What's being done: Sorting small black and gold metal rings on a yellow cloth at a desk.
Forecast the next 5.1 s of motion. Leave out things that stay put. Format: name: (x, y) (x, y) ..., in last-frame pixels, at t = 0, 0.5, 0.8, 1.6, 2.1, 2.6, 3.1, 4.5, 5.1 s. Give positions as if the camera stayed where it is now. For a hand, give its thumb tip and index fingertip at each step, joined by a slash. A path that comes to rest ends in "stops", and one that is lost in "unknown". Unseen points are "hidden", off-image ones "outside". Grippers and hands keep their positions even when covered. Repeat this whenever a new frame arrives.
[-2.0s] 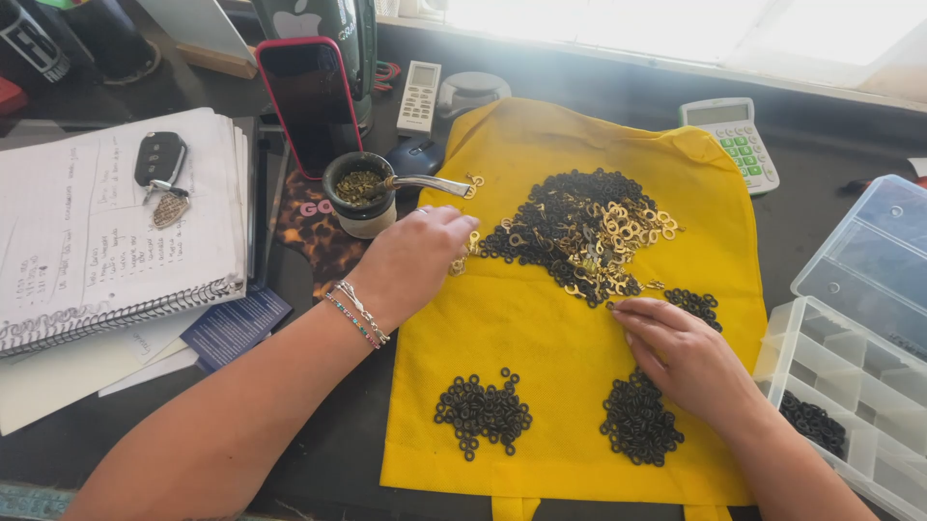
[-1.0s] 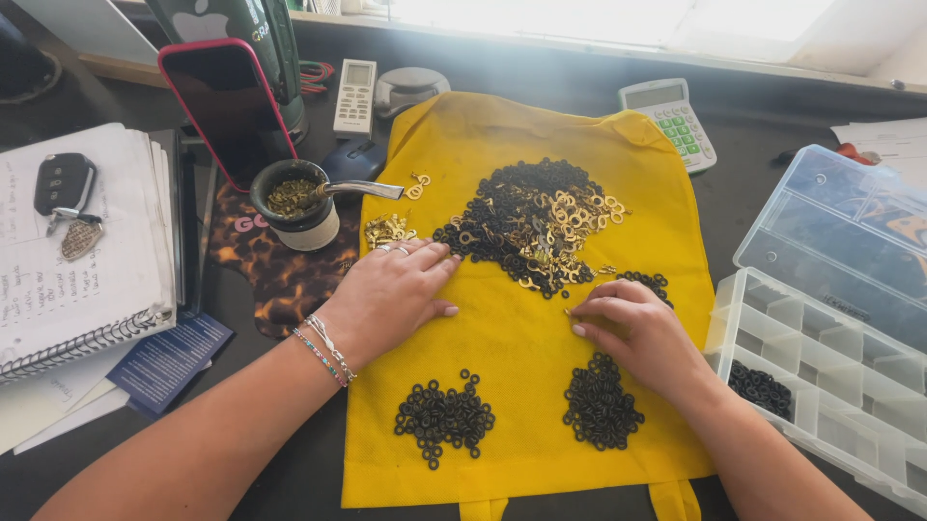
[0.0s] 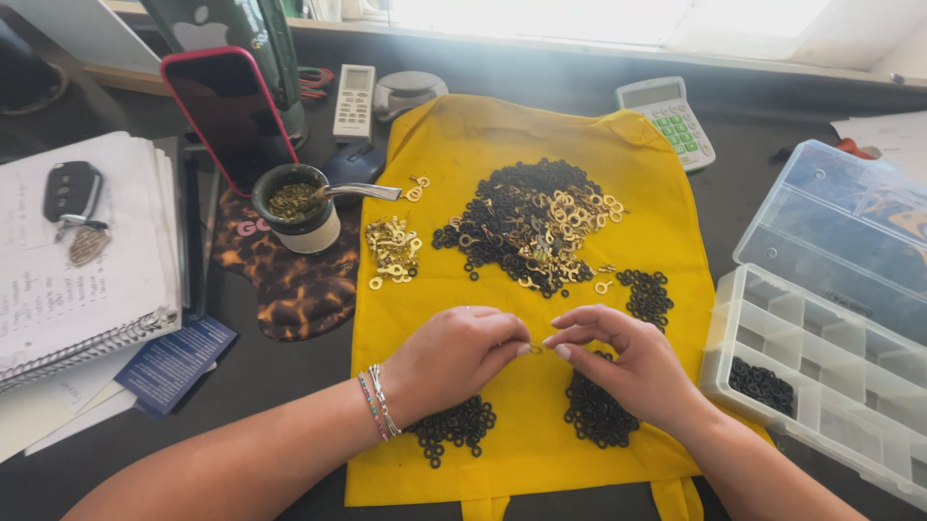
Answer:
left hand: (527, 345)/(529, 339) (422, 182)/(432, 192) (459, 201)/(466, 189) (524, 264)/(517, 265) (414, 186)/(432, 153) (522, 264)/(526, 242) (532, 292)/(518, 282) (518, 259)/(523, 243) (518, 263)/(512, 251)
right hand: (559, 352)/(555, 325) (576, 330)/(566, 324) (586, 313)/(581, 292) (565, 324)/(551, 297) (553, 340)/(543, 301) (560, 340)/(555, 287) (560, 334)/(552, 292) (548, 275)/(550, 266) (559, 266)/(556, 262)

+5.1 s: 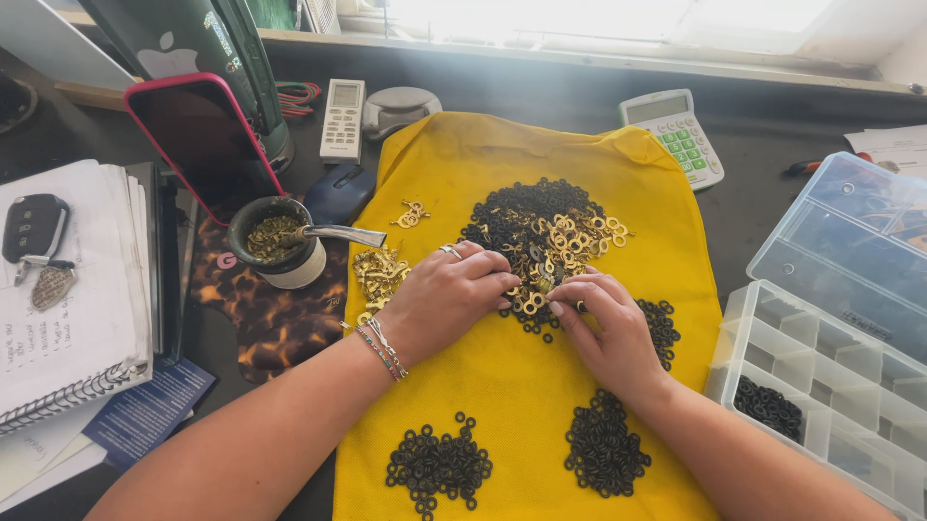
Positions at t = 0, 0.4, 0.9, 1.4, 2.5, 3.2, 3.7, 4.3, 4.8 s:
small gold metal ring: (530, 307) (528, 306) (525, 296) hidden (428, 205) hidden hidden hidden hidden
left hand: (512, 299)/(506, 284) (523, 296)/(519, 292) (523, 315)/(514, 307) (475, 242)/(475, 244) (412, 207)/(428, 193) (387, 219)/(401, 211) (532, 314)/(529, 278) (406, 204)/(406, 200) (510, 300)/(522, 278)
right hand: (556, 302)/(552, 297) (549, 307)/(547, 300) (539, 315)/(537, 302) (549, 307)/(543, 299) (537, 320)/(534, 312) (535, 322)/(531, 314) (548, 313)/(545, 304) (530, 322)/(523, 300) (528, 331)/(519, 318)

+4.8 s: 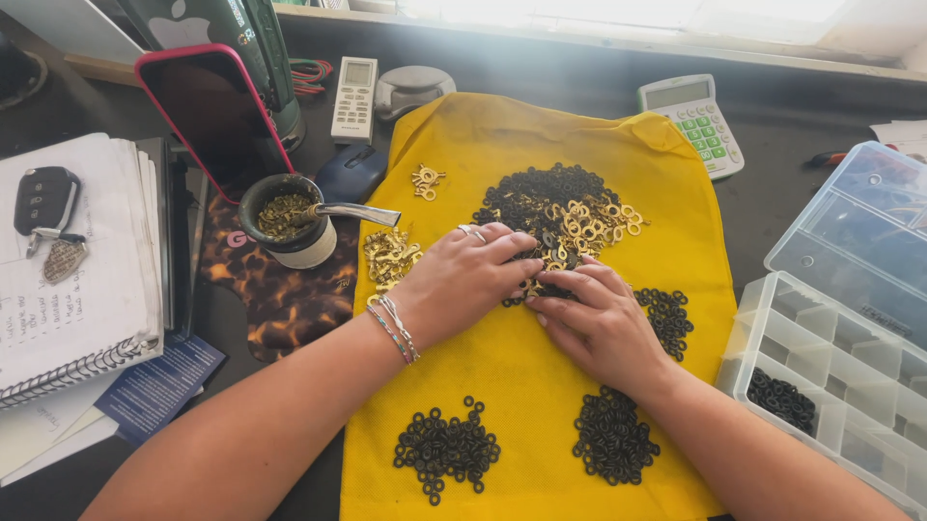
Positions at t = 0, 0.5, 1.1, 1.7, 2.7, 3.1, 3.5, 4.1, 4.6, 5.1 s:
small gold metal ring: hidden hidden hidden hidden (538, 292) (519, 313) (518, 318) (525, 309) (441, 246) hidden
left hand: (522, 287)/(536, 264) (462, 201)/(463, 182) (520, 281)/(524, 262) (524, 275)/(520, 278) (536, 288)/(538, 279) (537, 289)/(532, 285) (436, 194)/(436, 192) (493, 223)/(503, 206) (432, 233)/(424, 234) (483, 273)/(478, 251)
right hand: (540, 319)/(530, 304) (542, 308)/(542, 296) (537, 320)/(533, 305) (548, 307)/(544, 277) (550, 311)/(546, 285) (552, 311)/(546, 298) (533, 319)/(530, 299) (536, 316)/(535, 300) (556, 296)/(554, 274) (554, 298)/(551, 286)

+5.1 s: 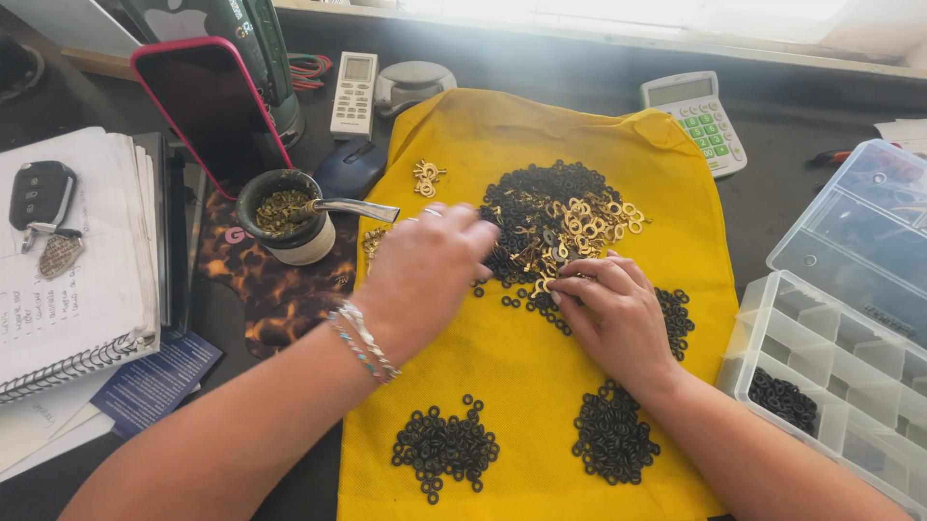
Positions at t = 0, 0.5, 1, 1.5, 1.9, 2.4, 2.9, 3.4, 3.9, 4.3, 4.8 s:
left hand: (484, 271)/(478, 248) (514, 252)/(520, 251) (418, 185)/(428, 184) (426, 180)/(439, 159) (443, 197)/(444, 198) (456, 217)/(486, 210) (432, 196)/(450, 173) (538, 311)/(524, 303) (414, 185)/(410, 186) (427, 189)/(442, 167) (538, 307)/(525, 292)
right hand: (555, 296)/(551, 284) (553, 298)/(553, 288) (555, 297)/(548, 290) (561, 303)/(549, 300) (557, 305)/(546, 303) (557, 305)/(547, 306) (555, 306)/(546, 307) (556, 311)/(556, 309) (543, 303)/(538, 283) (537, 311)/(529, 299) (549, 308)/(542, 298)

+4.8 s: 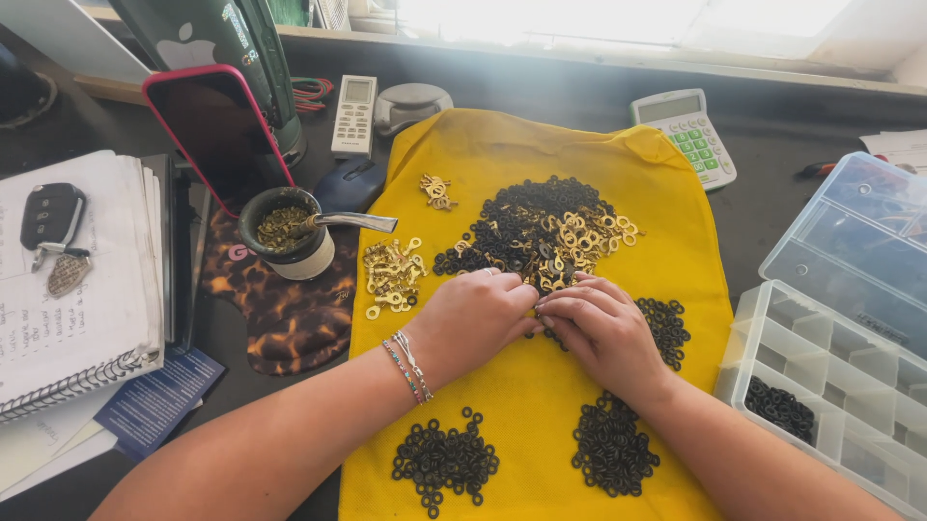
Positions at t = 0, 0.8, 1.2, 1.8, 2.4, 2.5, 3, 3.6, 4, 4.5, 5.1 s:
left hand: (535, 320)/(522, 305) (438, 207)/(445, 191) (446, 255)/(454, 235) (467, 249)/(463, 250) (448, 225)/(452, 210) (445, 225)/(446, 216) (472, 245)/(469, 245) (423, 204)/(430, 170) (458, 237)/(457, 234) (462, 251)/(461, 244) (447, 209)/(451, 212)

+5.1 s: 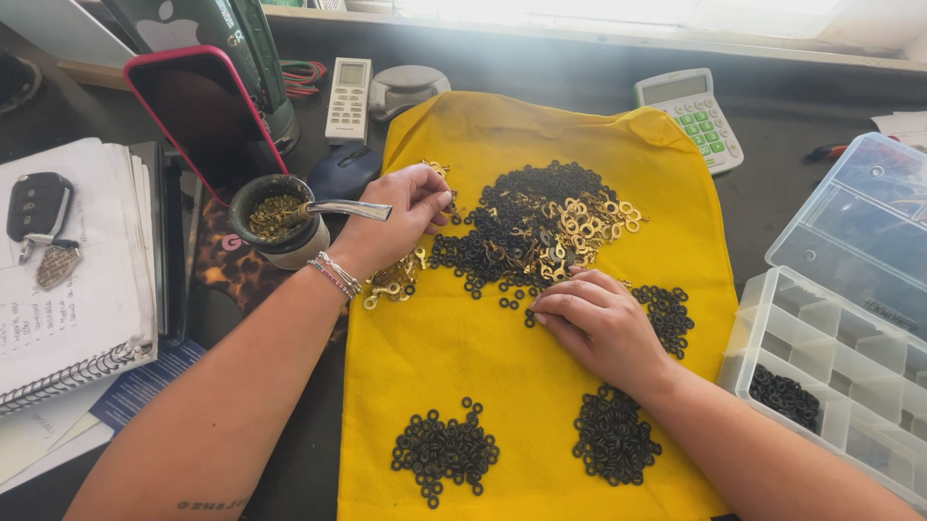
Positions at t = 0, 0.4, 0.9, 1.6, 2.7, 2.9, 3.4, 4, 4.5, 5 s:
small gold metal ring: (450, 210) (465, 224) (464, 224) hidden (424, 252) (419, 253) hidden hidden hidden hidden
left hand: (445, 195)/(449, 198) (453, 209)/(458, 208) (440, 187)/(443, 184) (458, 217)/(449, 217) (433, 268)/(426, 238) (428, 266)/(420, 245) (421, 283)/(415, 267) (446, 267)/(450, 235) (465, 270)/(466, 245) (455, 262)/(447, 233)

